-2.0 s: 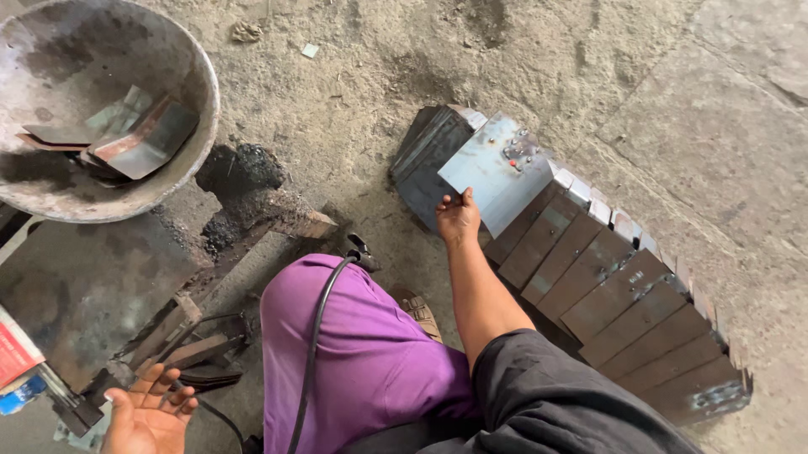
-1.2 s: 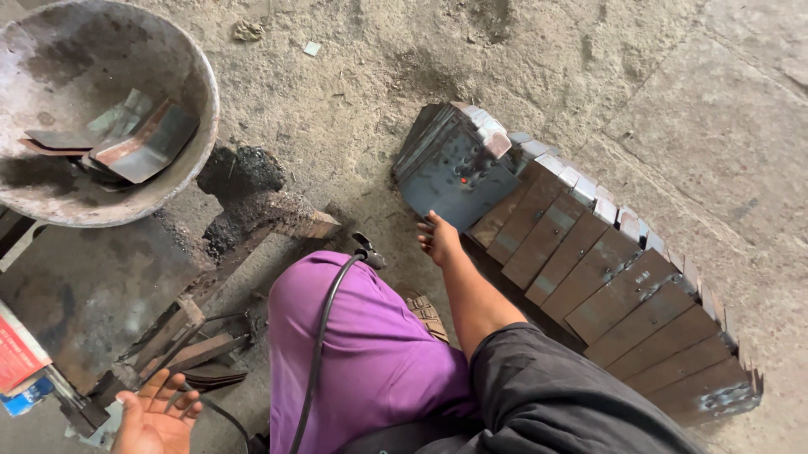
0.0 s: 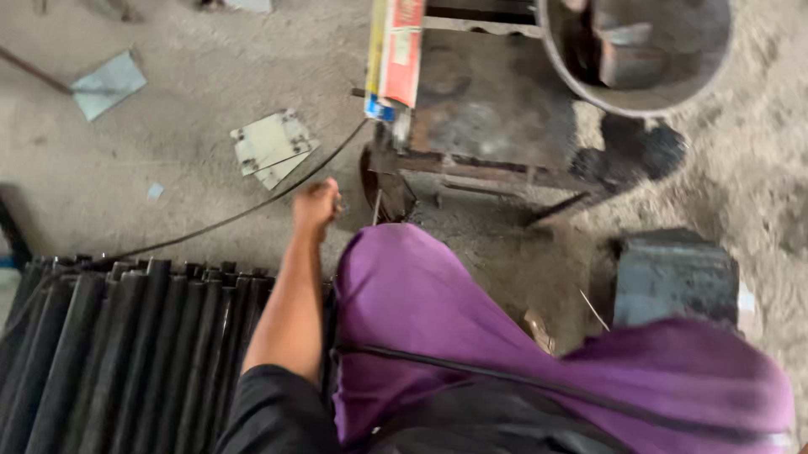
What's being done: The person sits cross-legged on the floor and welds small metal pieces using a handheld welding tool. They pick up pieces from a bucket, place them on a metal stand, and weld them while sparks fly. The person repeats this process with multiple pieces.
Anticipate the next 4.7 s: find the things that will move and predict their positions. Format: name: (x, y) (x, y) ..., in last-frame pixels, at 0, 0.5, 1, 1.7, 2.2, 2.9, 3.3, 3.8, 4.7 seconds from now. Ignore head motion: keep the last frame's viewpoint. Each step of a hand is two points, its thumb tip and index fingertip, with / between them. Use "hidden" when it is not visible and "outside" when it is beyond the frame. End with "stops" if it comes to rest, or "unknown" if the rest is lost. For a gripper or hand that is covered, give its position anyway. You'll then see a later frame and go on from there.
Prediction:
curved steel plate: hidden (374, 191) (373, 189) (352, 97) (560, 154) (566, 143) (539, 140) stops
small bent metal strip: (631, 66) (631, 66) (631, 66) (631, 66) (631, 66) (697, 98) (750, 109) (529, 191) (532, 193)
left hand: (333, 183)/(336, 192) (393, 212)/(376, 215) (368, 209)/(365, 212) (323, 154)/(313, 170) (514, 198)/(538, 184) (533, 210)/(540, 172) (562, 230)/(558, 219) (525, 221)/(525, 210) (524, 214)/(524, 205)

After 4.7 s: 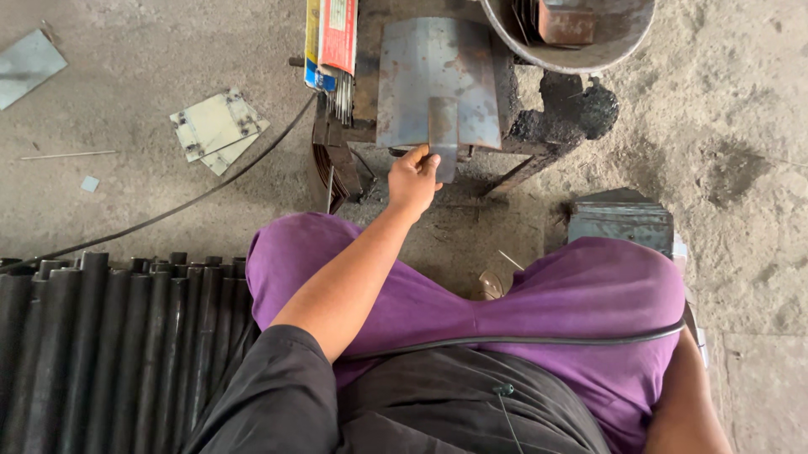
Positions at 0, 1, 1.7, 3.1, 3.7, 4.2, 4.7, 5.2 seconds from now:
welding electrode holder with rod: hidden (758, 197) (599, 210) (571, 215) (563, 219) (561, 219) stops
right hand: (653, 290)/(642, 284) (753, 169)/(752, 155) (556, 226)/(599, 194) (527, 236)/(591, 194) (521, 237)/(584, 193) (521, 238)/(580, 192) (525, 238)/(583, 195) (527, 241)/(572, 197)

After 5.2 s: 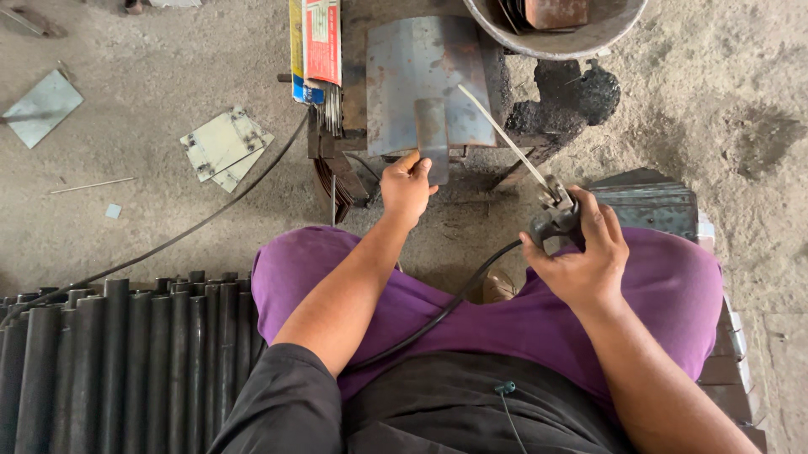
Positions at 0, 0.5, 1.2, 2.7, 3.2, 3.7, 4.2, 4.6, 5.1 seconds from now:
welding electrode holder with rod: (558, 216) (558, 209) (577, 208) (571, 199) (571, 198) (572, 197) (571, 196) (581, 193) (595, 187)
right hand: (527, 235)/(568, 185) (530, 233)/(577, 180) (538, 226)/(593, 177) (530, 223)/(578, 176) (532, 222)/(580, 170) (532, 221)/(578, 177) (534, 223)/(591, 171) (540, 220)/(576, 183) (551, 211)/(587, 172)

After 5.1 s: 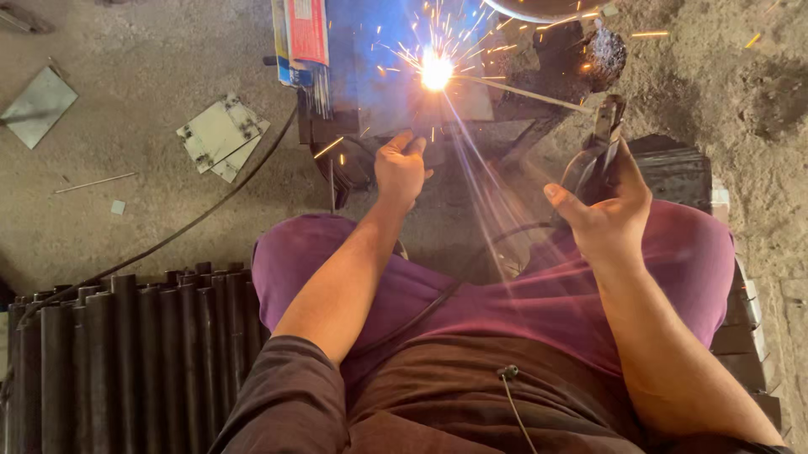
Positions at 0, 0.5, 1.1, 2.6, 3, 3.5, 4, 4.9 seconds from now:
welding electrode holder with rod: (596, 156) (595, 154) (627, 161) (378, 262) (373, 254) (369, 249) stops
left hand: (422, 140)/(412, 132) (423, 141)/(414, 133) (419, 138)/(419, 128) (448, 147)/(441, 176) (450, 146)/(440, 174) (449, 142)/(443, 161) (452, 142)/(445, 159) (456, 140)/(444, 135)
right hand: (549, 186)/(586, 141) (550, 187)/(585, 138) (624, 149)/(637, 129) (391, 295)/(375, 244) (386, 283)/(369, 231) (385, 280)/(370, 229) (385, 280)/(369, 224) (389, 279)/(376, 220)

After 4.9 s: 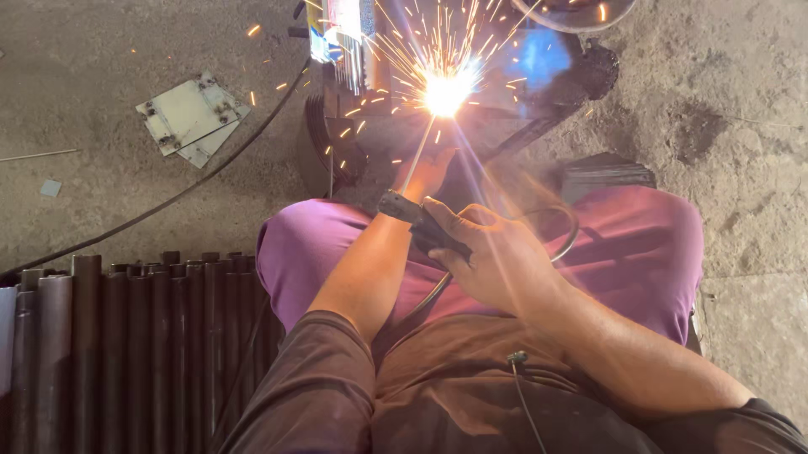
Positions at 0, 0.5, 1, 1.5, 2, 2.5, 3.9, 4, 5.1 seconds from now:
curved steel plate: (448, 50) (448, 50) (448, 50) (448, 50) (452, 57) (456, 61) (435, 65) stops
small bent metal strip: (455, 108) (455, 108) (455, 108) (455, 108) (450, 111) (455, 116) (435, 119) stops
welding electrode holder with rod: (423, 223) (428, 221) (477, 200) (638, 181) (617, 189) (608, 184) (606, 180) stops
left hand: (452, 148)/(436, 144) (451, 150)/(427, 154) (447, 154)/(422, 162) (454, 163)/(425, 174) (448, 158)/(423, 168) (448, 159)/(418, 175) (433, 158)/(408, 174) (432, 161)/(409, 180) (433, 159)/(410, 182)
right hand: (437, 257)/(429, 199) (442, 256)/(435, 196) (480, 212)/(503, 158) (611, 189)/(636, 162) (588, 200)/(615, 161) (580, 203)/(608, 162) (577, 199)/(598, 169) (575, 197)/(597, 169) (572, 194)/(594, 164)

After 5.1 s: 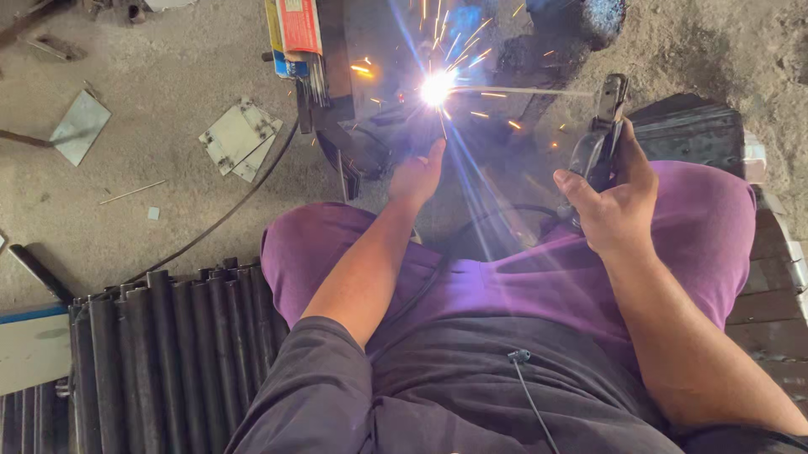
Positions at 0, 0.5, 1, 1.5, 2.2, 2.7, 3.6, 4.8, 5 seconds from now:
welding electrode holder with rod: (597, 148) (599, 148) (602, 153) (471, 195) (365, 196) (372, 189) (370, 182) (375, 174) (371, 171)
left hand: (440, 143)/(428, 169) (440, 145)/(434, 175) (473, 168)/(454, 183) (469, 210)/(443, 150) (470, 176)/(446, 135) (486, 171)/(494, 154) (478, 171)/(484, 149) (480, 185)/(490, 158) (479, 184)/(486, 155)
right hand: (562, 173)/(588, 132) (564, 175)/(587, 136) (584, 160)/(601, 126) (475, 216)/(491, 166) (384, 212)/(373, 183) (386, 210)/(383, 180) (391, 205)/(385, 170) (396, 199)/(389, 160) (398, 200)/(388, 160)

